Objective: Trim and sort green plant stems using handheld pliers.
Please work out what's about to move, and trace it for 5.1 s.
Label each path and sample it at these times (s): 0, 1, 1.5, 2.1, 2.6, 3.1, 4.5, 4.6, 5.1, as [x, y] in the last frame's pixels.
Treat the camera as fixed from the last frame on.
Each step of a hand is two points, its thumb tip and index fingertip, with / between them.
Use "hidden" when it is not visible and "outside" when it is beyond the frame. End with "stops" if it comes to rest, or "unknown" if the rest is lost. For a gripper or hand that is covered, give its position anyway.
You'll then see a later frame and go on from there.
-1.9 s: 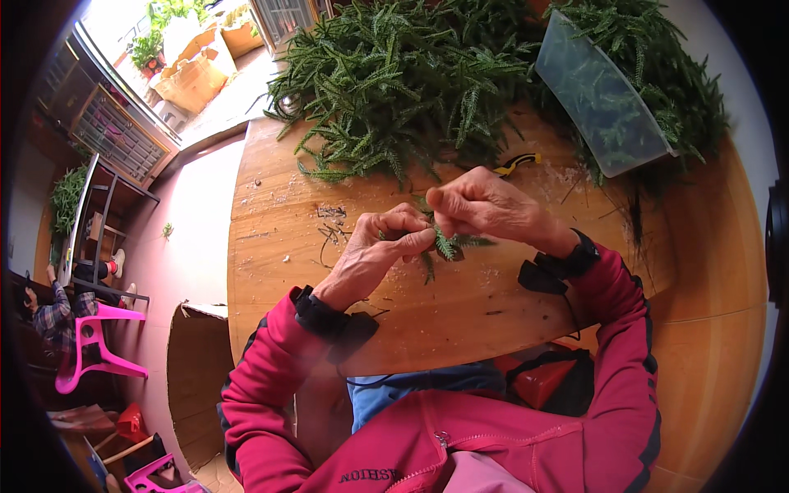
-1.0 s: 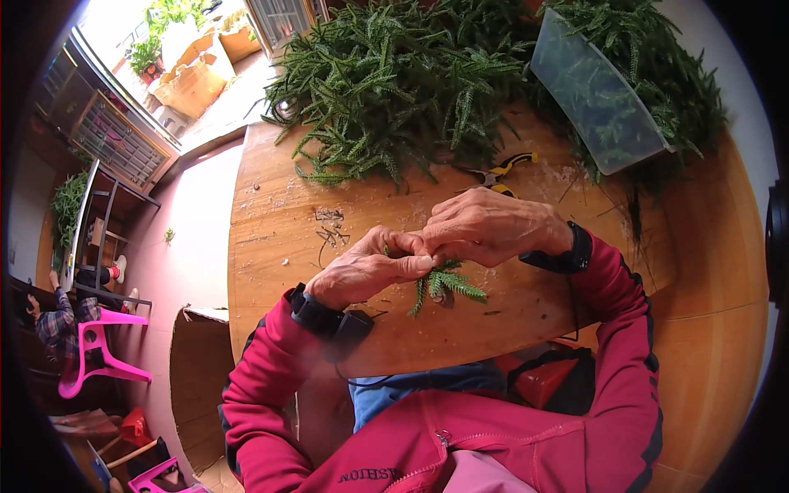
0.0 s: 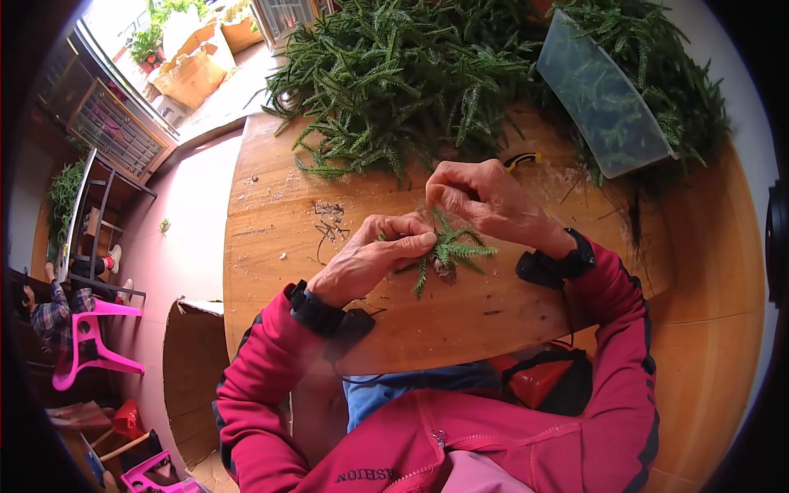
yellow and black needle-nose pliers: [512, 165] [499, 180] [508, 180] [471, 188] [442, 201] [434, 208] [472, 191] [468, 190] [462, 200]
green fir sprig with pine cone: [443, 248] [427, 220] [421, 225] [416, 216] [419, 228] [422, 232] [417, 223] [417, 232] [415, 236]
left hand: [431, 234]/[431, 252] [417, 220]/[420, 225] [406, 215]/[415, 223] [404, 209]/[415, 220] [405, 216]/[419, 218] [407, 217]/[416, 219] [401, 235]/[406, 222] [401, 240]/[406, 225] [405, 245]/[406, 233]
right hand: [443, 205]/[437, 206] [507, 199]/[505, 163] [527, 197]/[523, 168] [496, 193]/[471, 165] [467, 215]/[433, 188] [456, 230]/[430, 209] [498, 180]/[467, 163] [495, 173]/[463, 160] [489, 193]/[462, 184]

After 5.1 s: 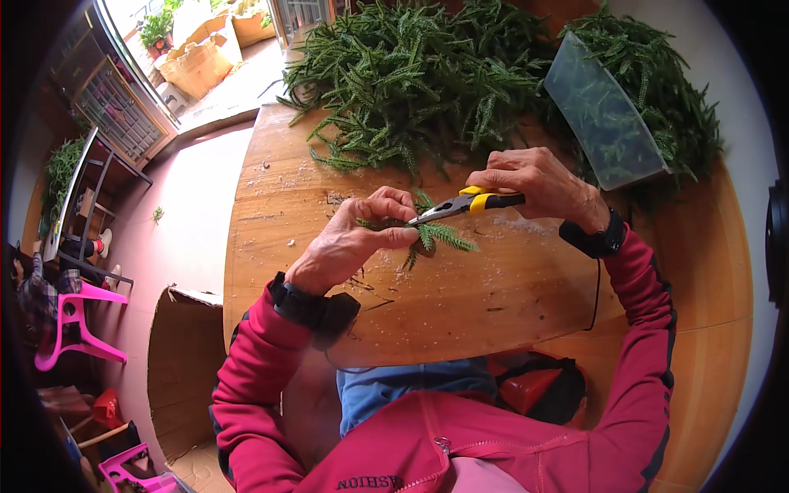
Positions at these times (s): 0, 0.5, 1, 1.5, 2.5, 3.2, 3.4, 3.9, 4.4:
yellow and black needle-nose pliers: [473, 200] [461, 216] [483, 155] [474, 157] [467, 182] stops
green fir sprig with pine cone: [427, 230] [409, 219] [419, 200] [414, 201] [414, 217] stops
left hand: [417, 239]/[418, 228] [411, 218]/[406, 210] [412, 207]/[413, 205] [405, 210]/[405, 202] [401, 209]/[403, 214] [400, 209]/[394, 213] stops
right hand: [496, 197]/[472, 186] [511, 217]/[479, 188] [513, 163]/[486, 128] [490, 163]/[476, 128] [477, 188]/[463, 155] [473, 188]/[458, 163] stops

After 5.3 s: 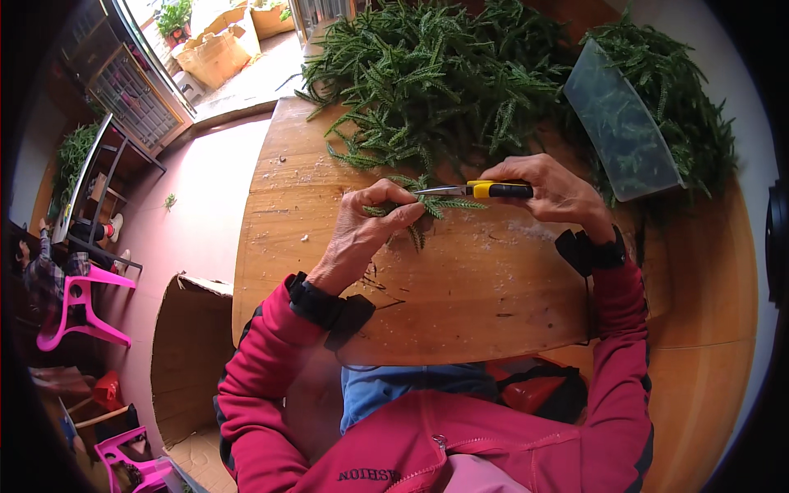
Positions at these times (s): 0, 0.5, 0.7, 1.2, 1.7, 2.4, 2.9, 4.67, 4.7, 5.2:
yellow and black needle-nose pliers: [478, 189] [486, 174] [481, 178] [485, 176] [484, 178] [487, 180] [482, 181] [483, 194] stops
green fir sprig with pine cone: [425, 206] [425, 201] [426, 200] [425, 200] [426, 200] [430, 204] [426, 206] [436, 225] stops
left hand: [420, 208]/[418, 211] [416, 204]/[418, 206] [418, 203]/[422, 207] [415, 201]/[418, 207] [420, 204]/[425, 210] [422, 206]/[427, 214] [413, 200]/[421, 210] [427, 237]/[424, 224] [428, 240]/[425, 226] [428, 244]/[425, 230]
right hand: [510, 200]/[486, 184] [513, 169]/[489, 138] [511, 172]/[485, 142] [514, 169]/[489, 141] [512, 176]/[491, 146] [518, 170]/[493, 143] [516, 169]/[494, 146] [497, 196]/[482, 163] [497, 197]/[481, 165] [494, 201]/[477, 176]

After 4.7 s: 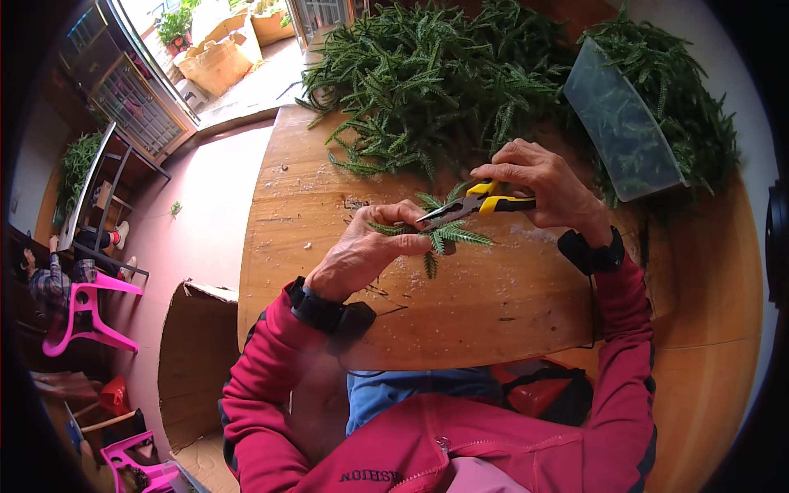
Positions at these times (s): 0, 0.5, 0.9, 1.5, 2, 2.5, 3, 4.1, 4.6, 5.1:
yellow and black needle-nose pliers: [483, 198] [482, 201] [482, 203] [489, 184] [483, 190] [480, 212] [478, 223] [479, 199] [472, 202] [472, 205]
green fir sprig with pine cone: [438, 230] [437, 232] [436, 230] [431, 219] [431, 221] [437, 263] [434, 272] [419, 215] [418, 221] [418, 224]
left hand: [429, 245]/[426, 231] [429, 249]/[425, 235] [428, 242]/[428, 233] [427, 228]/[424, 228] [420, 229]/[421, 223] [430, 269]/[438, 255] [420, 282]/[433, 263] [418, 220]/[415, 214] [419, 219]/[429, 217] [414, 222]/[415, 215]
right hand: [497, 200]/[480, 169] [494, 203]/[477, 180] [502, 198]/[483, 179] [508, 191]/[489, 166] [503, 192]/[484, 161] [492, 215]/[475, 192] [493, 222]/[478, 207] [514, 206]/[491, 170] [509, 203]/[481, 167] [507, 201]/[481, 170]

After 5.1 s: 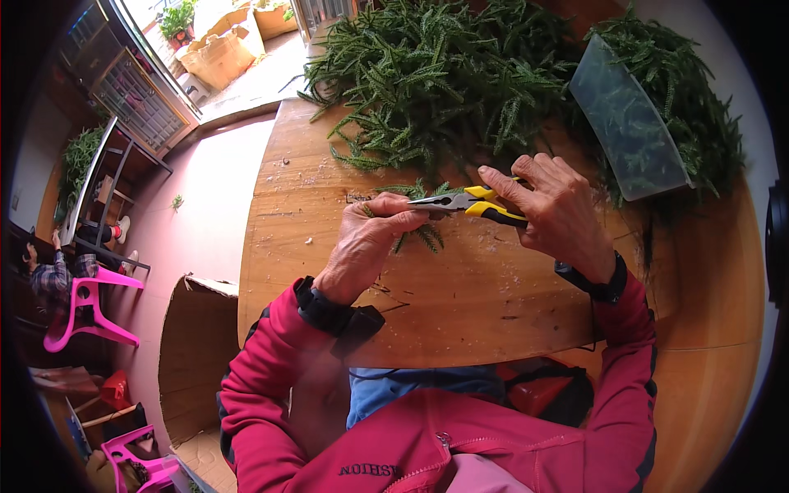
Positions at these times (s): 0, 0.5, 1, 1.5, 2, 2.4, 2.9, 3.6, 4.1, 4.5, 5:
yellow and black needle-nose pliers: [476, 201] [488, 179] [486, 169] [482, 181] [477, 192] [506, 205] stops
green fir sprig with pine cone: [420, 219] [431, 212] [424, 203] [427, 205] [431, 208] [442, 236] [452, 240] [447, 241] [424, 212] [416, 227] [443, 226]
left hand: [416, 218]/[418, 210] [423, 219]/[423, 210] [411, 205]/[413, 195] [404, 197]/[417, 201] [415, 206]/[419, 204] [434, 225]/[436, 226] [448, 232]/[449, 226] [443, 219]/[445, 216] [401, 212]/[408, 199] [381, 226]/[390, 213] [416, 233]/[423, 219]
right hand: [512, 198]/[486, 166] [515, 189]/[495, 161] [526, 181]/[505, 154] [509, 189]/[497, 166] [477, 216]/[483, 169] [457, 257]/[449, 219] [459, 234]/[461, 223] [451, 215]/[461, 228] [484, 183]/[481, 192] [451, 240]/[450, 228] [465, 226]/[464, 217]

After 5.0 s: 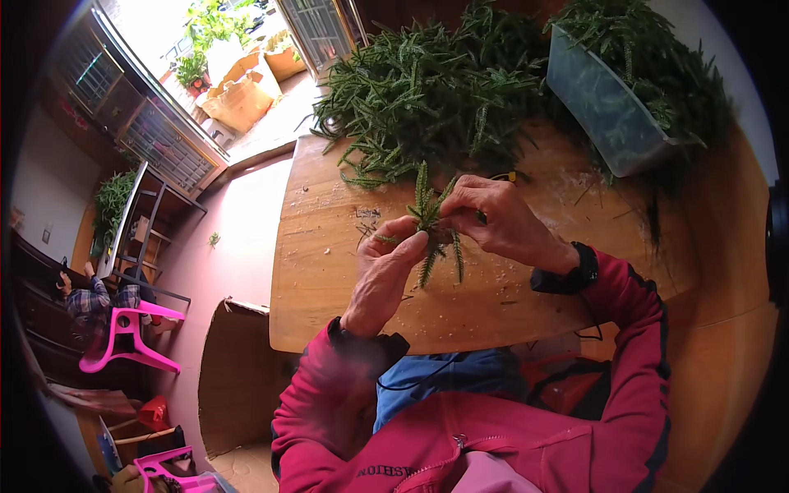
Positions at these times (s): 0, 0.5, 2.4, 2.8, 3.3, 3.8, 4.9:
green fir sprig with pine cone: [430, 223] [332, 247] hidden hidden hidden hidden hidden
left hand: [409, 232]/[415, 220] [307, 266]/[313, 249] [155, 412]/[157, 359] [193, 407]/[211, 275] [332, 242]/[348, 124] [354, 356]/[368, 204] [252, 439]/[255, 379]
right hand: [449, 221]/[446, 213] [459, 213]/[453, 209] [678, 221]/[690, 145] [663, 218]/[672, 143] [702, 246]/[702, 177] [691, 249]/[694, 183] [664, 227]/[658, 169]

